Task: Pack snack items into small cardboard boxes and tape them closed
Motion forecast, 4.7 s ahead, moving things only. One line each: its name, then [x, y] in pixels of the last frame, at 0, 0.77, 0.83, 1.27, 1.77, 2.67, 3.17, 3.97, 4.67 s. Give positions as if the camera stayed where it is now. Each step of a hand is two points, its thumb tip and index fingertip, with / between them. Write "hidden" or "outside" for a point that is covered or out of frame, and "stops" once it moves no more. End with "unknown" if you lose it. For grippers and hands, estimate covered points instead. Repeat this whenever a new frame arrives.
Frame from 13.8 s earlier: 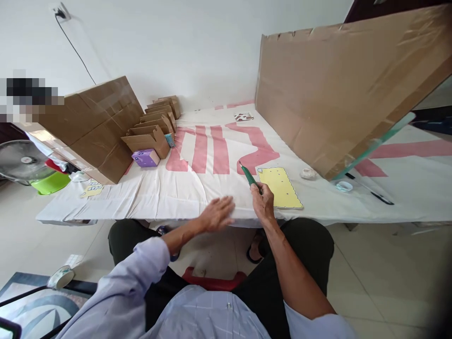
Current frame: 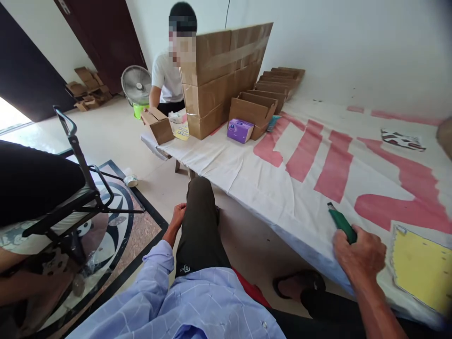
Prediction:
green utility knife: [343, 223] [344, 224] [340, 220] [347, 223] [350, 228] [346, 223] [348, 227] [347, 228] [335, 225]
small closed cardboard box: [158, 125] [158, 125] [158, 125] [158, 125] [189, 145] [221, 159] [271, 190] [284, 202] [282, 202]
right hand: [338, 226]/[345, 218] [336, 231]/[341, 223] [338, 232]/[342, 223] [342, 227]/[341, 222] [341, 232]/[344, 226] [341, 232]/[346, 226] [342, 234]/[346, 227] [341, 234]/[346, 228] [326, 226]/[327, 219]

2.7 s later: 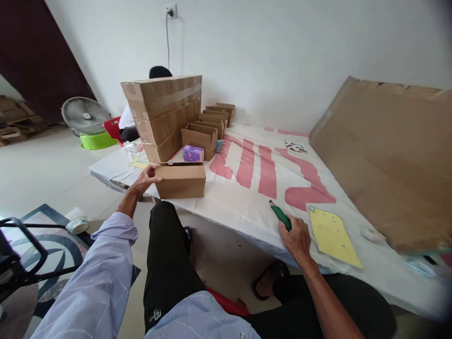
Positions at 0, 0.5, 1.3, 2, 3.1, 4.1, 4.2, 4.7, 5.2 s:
small closed cardboard box: [181, 180] [225, 201] [233, 210] [233, 210] [233, 213] [237, 213] [234, 212] [228, 212] [225, 211]
left hand: [162, 180]/[156, 171] [204, 207]/[196, 189] [213, 209]/[212, 197] [213, 206]/[214, 198] [213, 209]/[212, 197] [215, 207]/[215, 196] stops
right hand: [281, 222]/[283, 216] [282, 224]/[283, 217] [281, 224]/[283, 218] [270, 221]/[270, 215] [273, 225]/[275, 222] [267, 227]/[262, 224] [272, 221]/[268, 217] [233, 197]/[229, 190] [223, 191]/[220, 195]

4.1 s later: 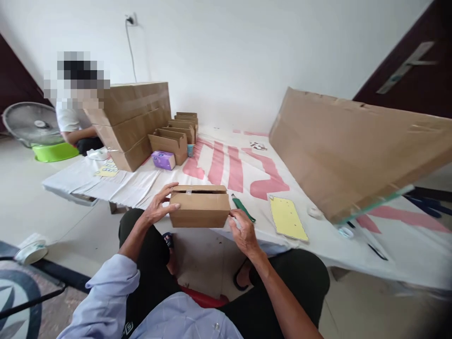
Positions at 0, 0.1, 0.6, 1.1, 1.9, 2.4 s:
small piece of clear tape: [189, 191] [188, 192] [189, 189] [189, 190] [192, 184] [197, 179]
right hand: [230, 215]/[226, 214] [233, 210]/[229, 207] [198, 193]/[194, 187] [189, 189]/[186, 192] [191, 181]/[192, 187] [192, 172]/[196, 178]

